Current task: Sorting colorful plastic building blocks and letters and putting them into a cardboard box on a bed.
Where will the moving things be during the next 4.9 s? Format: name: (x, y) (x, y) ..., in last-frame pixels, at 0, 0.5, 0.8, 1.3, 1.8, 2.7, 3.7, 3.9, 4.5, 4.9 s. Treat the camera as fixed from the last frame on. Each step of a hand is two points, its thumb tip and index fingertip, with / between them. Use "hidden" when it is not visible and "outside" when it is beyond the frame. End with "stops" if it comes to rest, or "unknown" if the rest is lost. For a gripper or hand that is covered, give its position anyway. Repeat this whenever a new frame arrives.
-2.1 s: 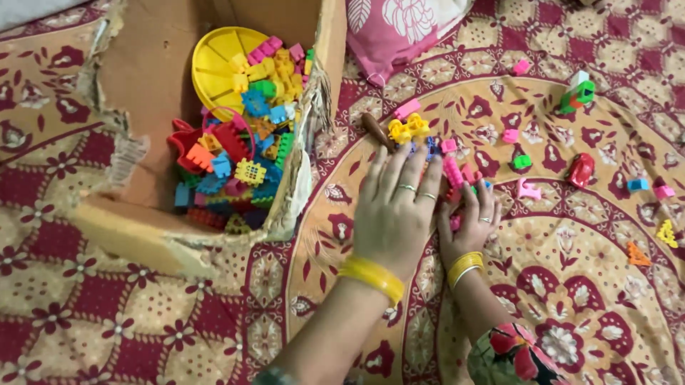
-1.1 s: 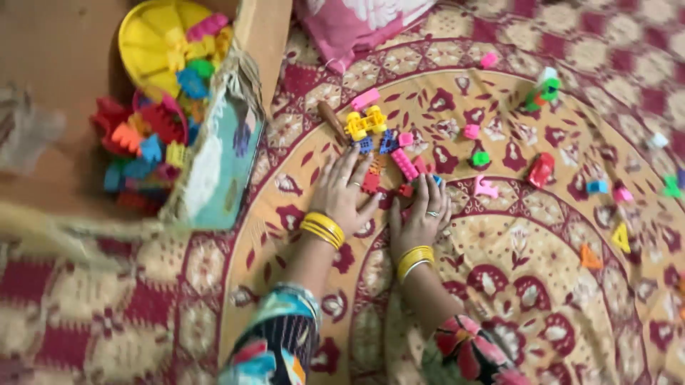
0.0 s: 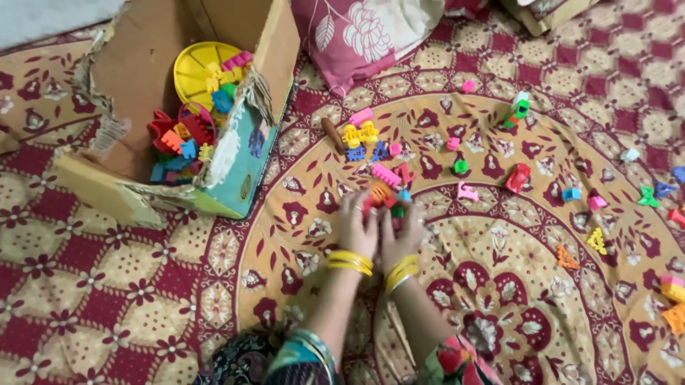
bunch of orange, red, green and pink blocks: (384, 200) (354, 170) (226, 64) (183, 133) (183, 133) (183, 133) hidden hidden hidden hidden
bunch of pink and blue blocks: (387, 172) (387, 172) (387, 172) (387, 172) (385, 172) (372, 213) (256, 116) stops
bunch of yellow wheeled block, small blocks and brown stick: (358, 135) (358, 135) (358, 135) (358, 135) (358, 135) (358, 135) (358, 135) (358, 135) (359, 136) (367, 198)
left hand: (371, 208)/(368, 187) (334, 167)/(342, 146) (172, 38)/(176, 21) (337, 195)/(332, 175) (354, 210)/(346, 185) (330, 194)/(358, 179) (309, 160)/(310, 135) (333, 182)/(323, 165) (339, 187)/(320, 166) (331, 191)/(340, 175)
right hand: (386, 211)/(396, 199) (352, 172)/(350, 156) (234, 27)/(222, 25) (344, 204)/(372, 172) (362, 184)/(414, 150) (376, 192)/(369, 199) (344, 142)/(349, 125) (336, 175)/(380, 137) (328, 147)/(336, 131) (343, 205)/(349, 187)

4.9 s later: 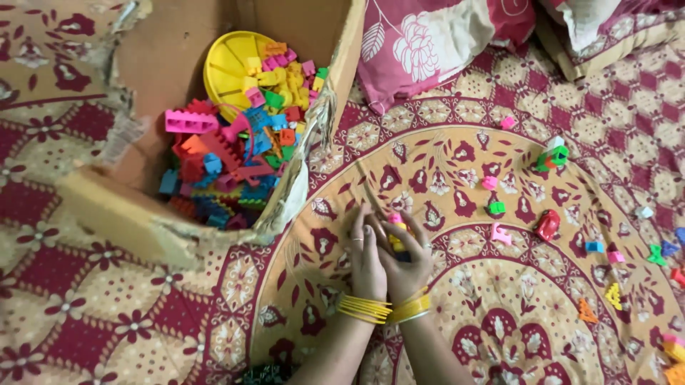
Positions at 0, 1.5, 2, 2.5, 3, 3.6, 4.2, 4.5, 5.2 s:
torn cardboard box: (219, 128) (302, 121) stops
bunch of yellow wheeled block, small blocks and brown stick: (395, 233) (353, 140) stops
bunch of green, white and pink blocks with red toy car: (522, 203) (522, 203) (522, 203) (522, 203) (514, 187) (511, 191) (512, 191) (514, 190) (533, 188)
left hand: (367, 228)/(372, 207) (400, 181)/(400, 165) (501, 220)/(515, 180) (487, 237)/(491, 168) (493, 208)/(513, 185) (488, 214)/(503, 190) (490, 211)/(504, 191) (490, 209)/(504, 189) (497, 187)/(496, 181)
right hand: (375, 242)/(384, 224) (410, 190)/(388, 164) (507, 218)/(495, 193) (484, 224)/(560, 210) (495, 203)/(517, 185) (486, 212)/(508, 189) (490, 209)/(509, 188) (491, 207)/(509, 188) (540, 199)/(554, 187)

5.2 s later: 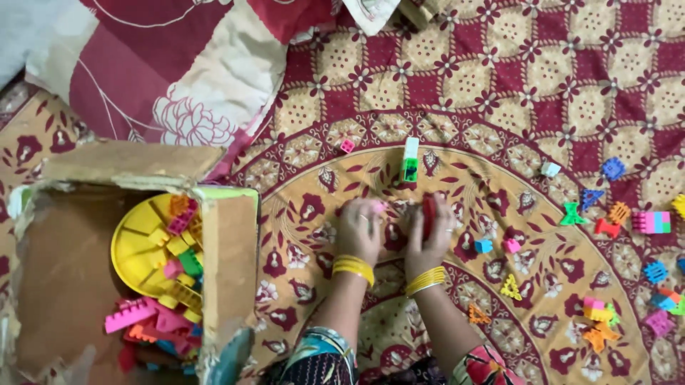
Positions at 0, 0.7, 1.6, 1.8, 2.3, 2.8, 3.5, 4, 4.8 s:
bunch of green, white and pink blocks with red toy car: (405, 205) (386, 193) (363, 208) (363, 236) (167, 340) (154, 322) stops
bunch of yellow and orange letters with blue and pink blocks: (497, 273) (497, 273) (497, 273) (497, 273) (497, 273) (497, 273) (497, 273) (476, 261) (351, 313)
left hand: (373, 211)/(371, 202) (367, 193)/(373, 183) (344, 205)/(353, 192) (340, 231)/(351, 220) (124, 327)/(127, 294) (131, 328)/(146, 285) (438, 342)/(421, 291) (463, 281)/(467, 250) (317, 322)/(343, 296)
right hand: (416, 214)/(427, 195) (400, 201)/(395, 184) (379, 217)/(363, 206) (382, 246)/(369, 239) (188, 353)/(162, 349) (215, 367)/(197, 291) (444, 348)/(500, 334) (460, 275)/(509, 256) (378, 315)/(351, 296)

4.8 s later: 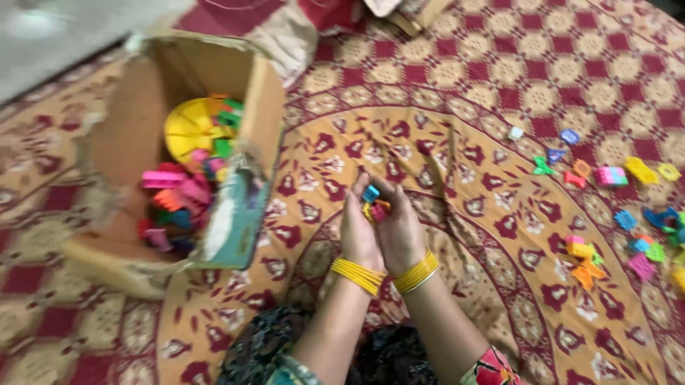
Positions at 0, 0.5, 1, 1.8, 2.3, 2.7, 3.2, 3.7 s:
torn cardboard box: (182, 166) (182, 166) (207, 159) (414, 140) (464, 152) stops
bunch of orange, yellow, pink and green blocks: (584, 261) (584, 261) (584, 261) (584, 261) (593, 268) (568, 249) (540, 253) (591, 167)
left hand: (347, 193)/(371, 176) (199, 113)/(204, 99) (280, 157)/(279, 157) (473, 170)/(475, 162) (591, 251)/(606, 218) (569, 253)/(561, 225) (533, 228)/(547, 224) (598, 167)/(605, 151)
right hand: (402, 188)/(377, 179) (283, 77)/(244, 93) (268, 121)/(253, 121) (485, 145)/(478, 125) (573, 260)/(608, 252) (578, 252)/(599, 249) (575, 261)/(559, 240) (629, 182)/(605, 148)

